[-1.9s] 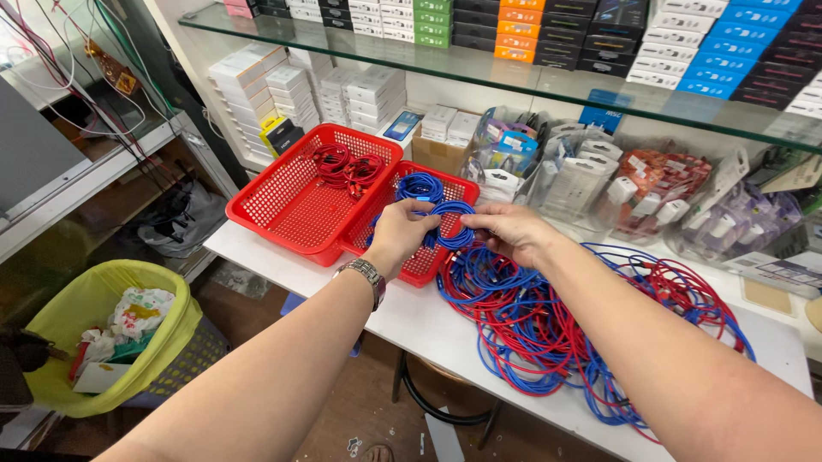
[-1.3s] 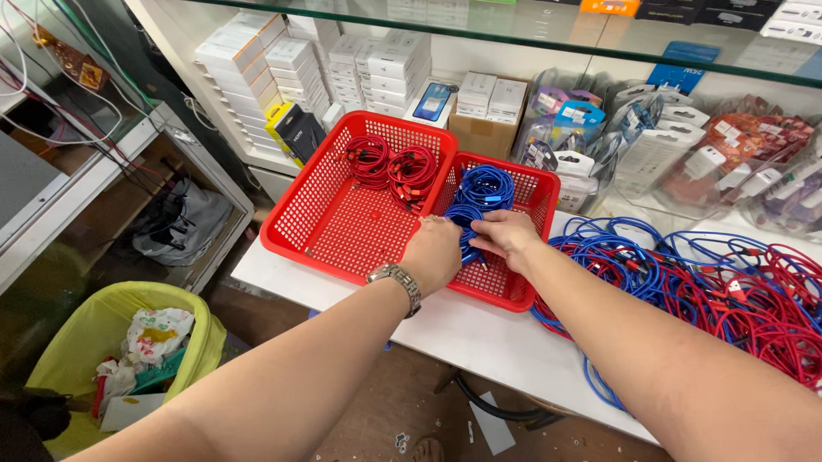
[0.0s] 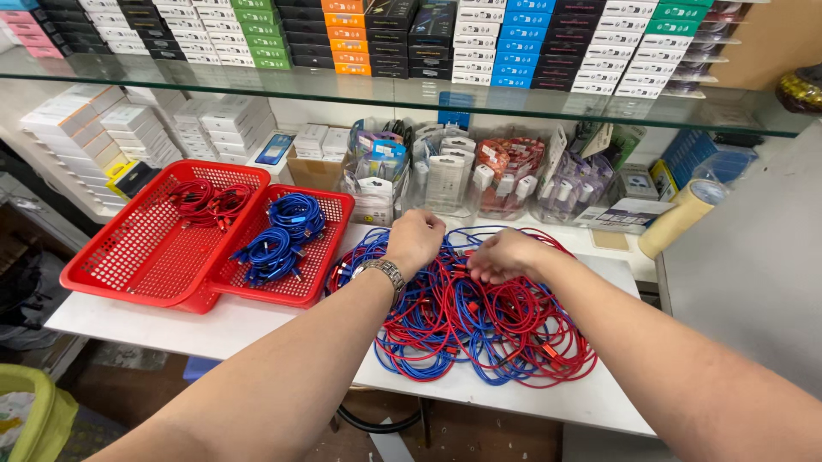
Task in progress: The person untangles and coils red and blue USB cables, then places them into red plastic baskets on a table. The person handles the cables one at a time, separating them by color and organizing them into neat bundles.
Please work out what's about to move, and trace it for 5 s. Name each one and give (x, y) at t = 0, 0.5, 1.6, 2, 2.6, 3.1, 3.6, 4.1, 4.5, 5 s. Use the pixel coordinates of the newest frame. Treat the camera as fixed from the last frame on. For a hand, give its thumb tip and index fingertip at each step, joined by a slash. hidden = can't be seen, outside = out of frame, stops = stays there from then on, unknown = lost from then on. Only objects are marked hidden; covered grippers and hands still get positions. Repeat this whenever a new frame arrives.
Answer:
blue USB cable: hidden (467, 267) (470, 201) (396, 229) (466, 187) (512, 192) (450, 160) (411, 154) (431, 181) (430, 165)
left hand: (441, 224)/(440, 228) (439, 242)/(436, 245) (364, 126)/(384, 137) (356, 123)/(376, 123) (457, 220)/(470, 226) (408, 203)/(412, 218) (408, 149)/(435, 153) (378, 167)/(392, 171) (387, 178)/(391, 182) (433, 214)/(431, 214)
right hand: (471, 258)/(471, 266) (478, 272)/(479, 281) (541, 201)/(535, 203) (414, 273)/(413, 272) (455, 142)/(434, 160) (515, 151)/(502, 161) (451, 189)/(450, 180) (456, 132)/(444, 142) (459, 146)/(454, 161) (458, 154)/(453, 170)

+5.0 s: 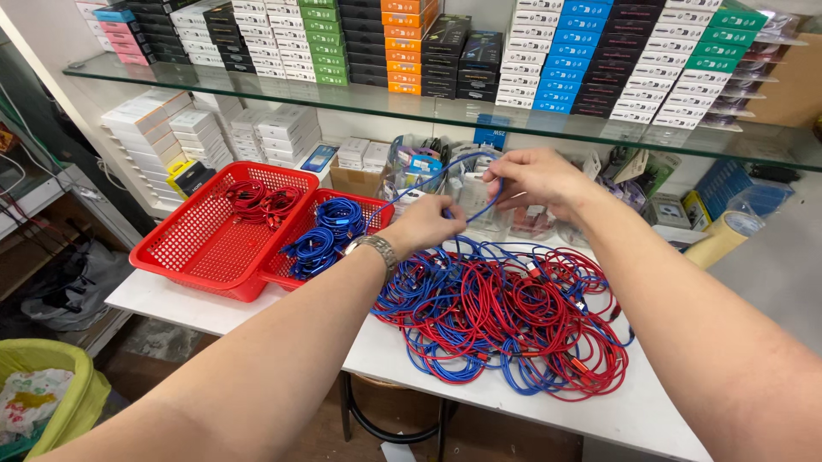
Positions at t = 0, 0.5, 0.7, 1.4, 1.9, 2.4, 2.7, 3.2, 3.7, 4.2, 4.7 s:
blue USB cable: (467, 173) (520, 195) (541, 215) (503, 201) (523, 204) (482, 202) (464, 225) (451, 203) (434, 196) (432, 202) (494, 191)
left hand: (467, 219)/(464, 220) (455, 166)/(448, 140) (483, 169)/(487, 173) (385, 154)/(386, 159) (461, 202)/(454, 215) (442, 206)/(439, 224) (452, 204)/(446, 226) (446, 133)/(469, 137) (426, 140)/(443, 155) (439, 146)/(457, 156) (489, 156)/(506, 175)
right hand: (495, 165)/(488, 179) (488, 154)/(477, 173) (505, 160)/(493, 182) (595, 237)/(593, 257) (551, 213)/(539, 226) (508, 214)/(499, 230) (482, 217)/(471, 227) (459, 221)/(445, 240) (486, 231)/(483, 246) (443, 246)/(431, 271) (552, 175)/(544, 184)

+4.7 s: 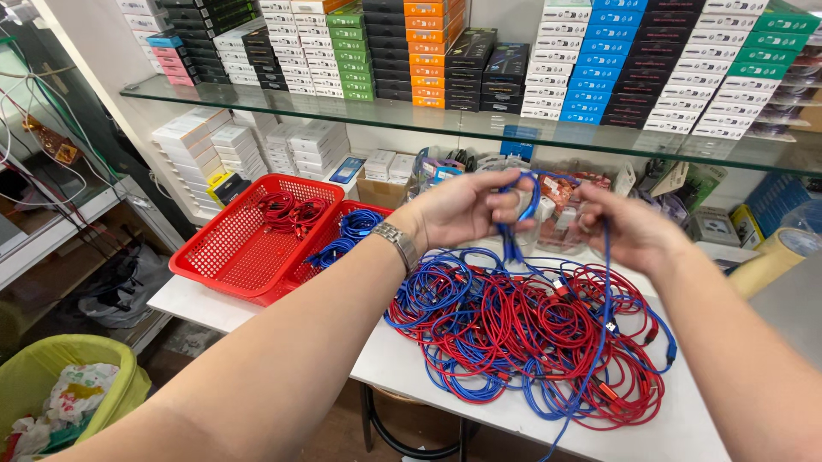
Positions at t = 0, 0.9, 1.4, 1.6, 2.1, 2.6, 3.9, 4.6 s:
blue USB cable: (521, 205) (526, 226) (494, 238) (510, 248) (495, 207) (518, 205) (488, 221) (491, 232)
left hand: (516, 170)/(533, 189) (531, 196)/(544, 217) (495, 230)/(489, 242) (523, 216)/(516, 242) (504, 213)/(492, 213) (521, 163)/(521, 187) (492, 174)/(488, 190) (488, 225)/(474, 235)
right hand: (584, 189)/(575, 198) (591, 202)/(587, 217) (528, 242)/(526, 257) (577, 223)/(573, 235) (475, 271)/(459, 285) (560, 211)/(553, 229) (513, 227)/(499, 233) (540, 212)/(534, 216)

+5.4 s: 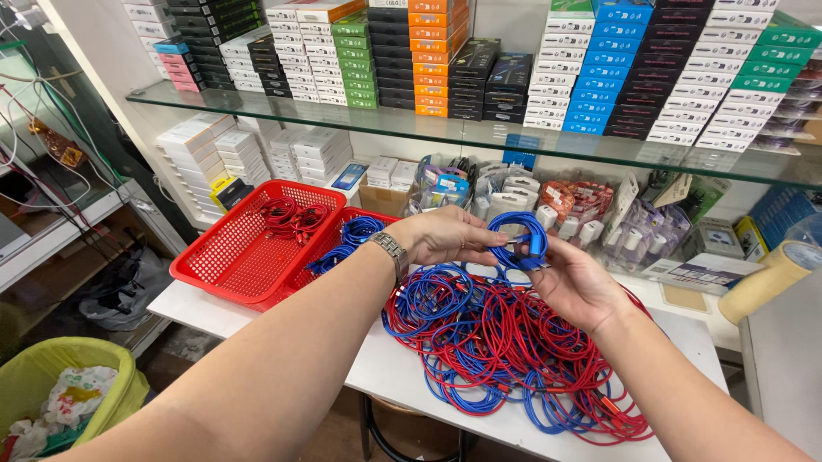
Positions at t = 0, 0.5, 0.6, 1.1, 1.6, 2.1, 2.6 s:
blue USB cable: (516, 240) (519, 259) (509, 268) (509, 254) (403, 245) (329, 251) (344, 259)
left hand: (502, 238)/(500, 245) (507, 261)/(500, 262) (500, 269)/(491, 269) (490, 259)/(485, 255) (385, 248)/(383, 246) (312, 242)/(312, 245) (354, 229)/(354, 232)
right hand: (541, 231)/(527, 231) (521, 257)/(514, 266) (526, 262)/(515, 253) (529, 249)/(519, 246) (424, 244)/(417, 240) (358, 251)/(360, 245) (378, 240)/(380, 241)

